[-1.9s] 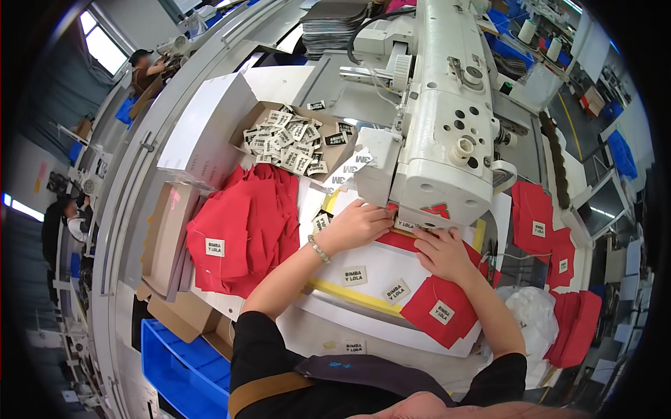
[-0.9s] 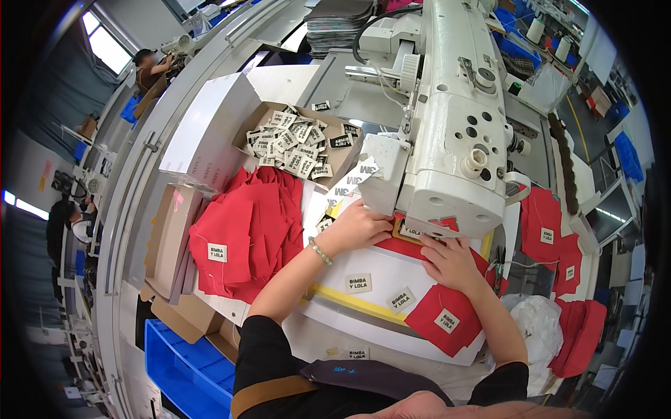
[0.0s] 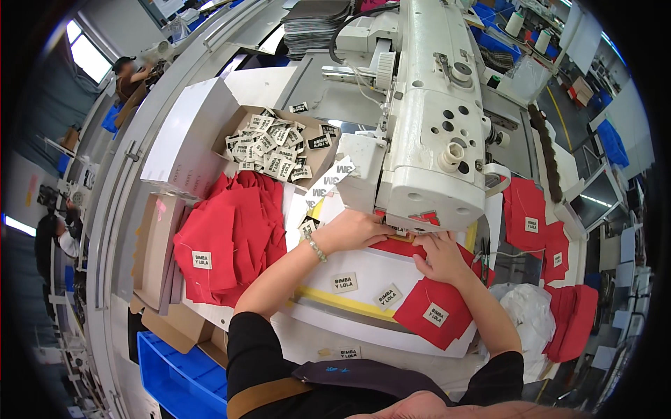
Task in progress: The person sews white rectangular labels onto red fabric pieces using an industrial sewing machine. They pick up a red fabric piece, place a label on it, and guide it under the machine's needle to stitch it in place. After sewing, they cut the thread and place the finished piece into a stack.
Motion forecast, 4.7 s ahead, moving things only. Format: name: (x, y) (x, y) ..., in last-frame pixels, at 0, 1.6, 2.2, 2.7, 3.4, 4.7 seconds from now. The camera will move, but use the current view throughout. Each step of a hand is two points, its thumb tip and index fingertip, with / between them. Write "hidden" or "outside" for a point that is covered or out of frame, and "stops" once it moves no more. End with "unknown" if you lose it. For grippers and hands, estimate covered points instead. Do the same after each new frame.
red fabric piece with white label: (398, 246) (399, 246) (396, 246) (396, 244) (394, 245) (397, 230)
left hand: (383, 240)/(391, 233) (384, 239)/(401, 232) (381, 238)/(393, 232) (383, 238)/(398, 233) (381, 238)/(398, 234) (369, 225)/(366, 223)
right hand: (416, 256)/(417, 243) (415, 255)/(414, 246) (413, 254)/(413, 245) (413, 253)/(414, 244) (411, 256)/(411, 245) (439, 242)/(446, 239)

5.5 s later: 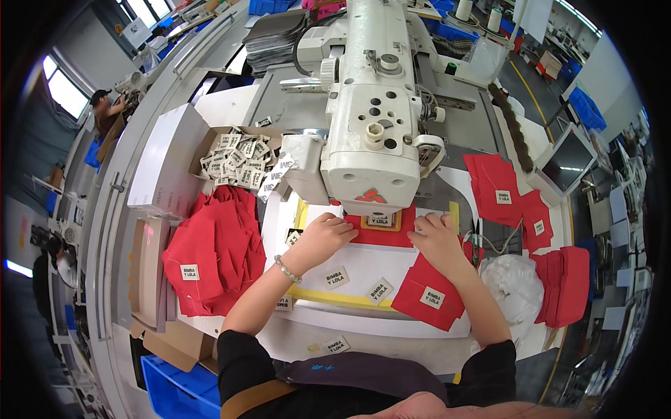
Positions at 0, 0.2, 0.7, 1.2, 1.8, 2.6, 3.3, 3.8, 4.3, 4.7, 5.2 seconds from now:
red fabric piece with white label: (380, 230) (381, 233) (382, 229) (378, 248) (378, 249) (379, 251) (347, 272) (346, 281) (353, 256) (368, 276) (388, 281)
green and black thread snips: (477, 241) (477, 241) (477, 241) (477, 241) (471, 221) (491, 229) (398, 241) (385, 246) (385, 240) (398, 244) (398, 244)
left hand: (341, 240)/(353, 232) (345, 240)/(355, 231) (352, 242)/(355, 234) (344, 280)/(354, 269) (344, 280)/(357, 268) (345, 280)/(358, 268) (357, 320)/(368, 312) (354, 331)/(367, 322) (322, 270)/(332, 256) (358, 328)/(368, 325) (351, 302)/(355, 293)
right hand: (419, 243)/(415, 236) (417, 242)/(417, 241) (419, 237)/(418, 236) (420, 278)/(415, 272) (453, 247)/(461, 233) (490, 236)/(497, 237) (405, 250)/(400, 224) (394, 256)/(379, 242) (392, 240)/(393, 260) (399, 249)/(375, 258) (417, 274)/(403, 265)

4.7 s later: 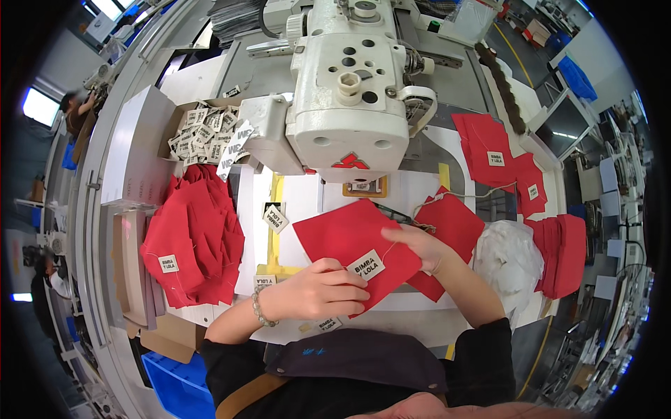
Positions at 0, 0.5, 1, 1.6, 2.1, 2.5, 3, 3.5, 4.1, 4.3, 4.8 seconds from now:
red fabric piece with white label: (354, 249) (377, 254) (373, 261) (373, 262) (376, 264) (382, 257) (387, 254) (389, 256) (387, 257) (388, 256) (392, 253)
left hand: (348, 307)/(359, 303) (338, 279)/(342, 268) (348, 290)/(349, 258) (348, 290)/(348, 258) (353, 291)/(352, 259) (369, 286)/(366, 246) (378, 279)/(372, 240) (384, 285)/(376, 242) stops
right hand: (387, 218)/(361, 228) (408, 245)/(392, 235) (414, 248)/(392, 243) (395, 285)/(387, 256) (395, 286)/(394, 248) (390, 283)/(393, 245) (392, 279)/(400, 235) (392, 278)/(400, 237) (400, 275)/(412, 223) stops

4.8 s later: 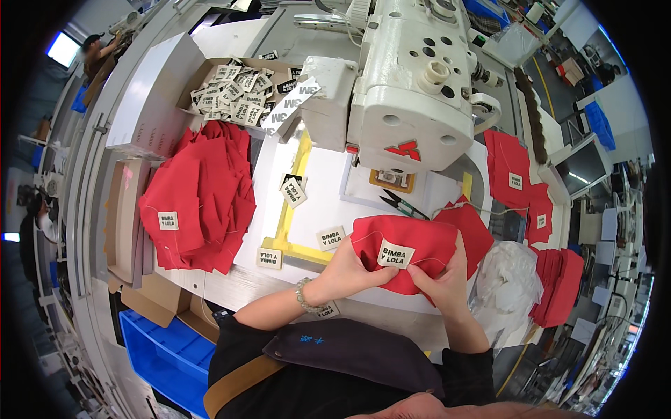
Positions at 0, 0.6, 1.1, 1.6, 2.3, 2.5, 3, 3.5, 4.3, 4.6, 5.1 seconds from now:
red fabric piece with white label: (404, 250) (409, 246) (380, 230) (378, 230) (379, 234) (378, 233) (198, 183) (176, 201) stops
left hand: (397, 276)/(395, 232) (401, 268)/(401, 225) (373, 260)/(369, 220) (376, 258)/(372, 220) (382, 264)/(374, 222) (381, 267)/(374, 226) (180, 197)/(155, 171) (168, 190)/(132, 178) (345, 217)/(358, 192) (363, 229)/(380, 209) (367, 233)/(385, 221)
right hand: (409, 269)/(431, 225) (409, 264)/(433, 224) (408, 265)/(415, 257) (394, 273)/(408, 256) (400, 263)/(401, 245) (401, 263)/(401, 242) (411, 269)/(413, 260) (501, 274)/(507, 272) (490, 315)/(499, 307) (484, 318)/(495, 312) (493, 321)/(500, 320)

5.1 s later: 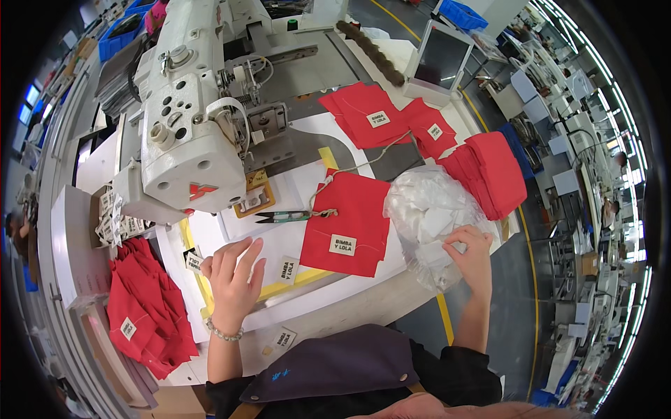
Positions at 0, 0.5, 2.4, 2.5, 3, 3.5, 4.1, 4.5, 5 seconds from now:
small white backing patch: (454, 246) (304, 261) (267, 217) (266, 218) (266, 217) (264, 219) (265, 219) (266, 220) hidden
left hand: (259, 260)/(259, 243) (279, 257)/(281, 236) (267, 243)/(257, 217) (271, 248)/(256, 215) (273, 250)/(253, 212) (276, 242)/(249, 205) (284, 243)/(255, 202) (287, 243)/(254, 204) (258, 259)/(237, 231)
right hand: (446, 250)/(450, 244) (325, 255)/(326, 251) (290, 243)/(279, 215) (288, 244)/(278, 214) (286, 238)/(276, 208) (285, 238)/(276, 209) (287, 237)/(277, 209) (287, 236)/(277, 208) (412, 203)/(414, 193)

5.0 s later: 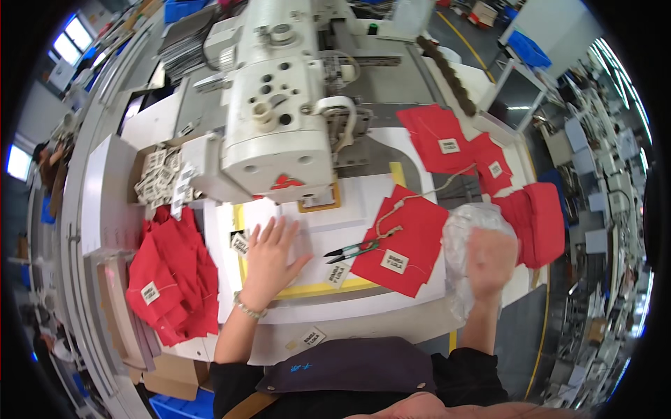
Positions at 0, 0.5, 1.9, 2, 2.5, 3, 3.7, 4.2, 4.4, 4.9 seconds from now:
plain red fabric piece: hidden (546, 219) (376, 181) (377, 181) (378, 188) (374, 190) (327, 207) stops
left hand: (309, 255)/(295, 222) (320, 254)/(314, 228) (352, 229)/(361, 220) (355, 230)/(362, 222) (351, 232)/(355, 224) (335, 233)/(343, 223) (293, 234)/(293, 222) stops
right hand: (473, 240)/(478, 232) (546, 244)/(547, 246) (368, 210)/(371, 207) (369, 211)/(373, 207) (397, 225)/(394, 206) (408, 219)/(404, 211) (361, 220)/(355, 210) (363, 221)/(355, 212) (362, 221)/(355, 212) (370, 225)/(356, 211)

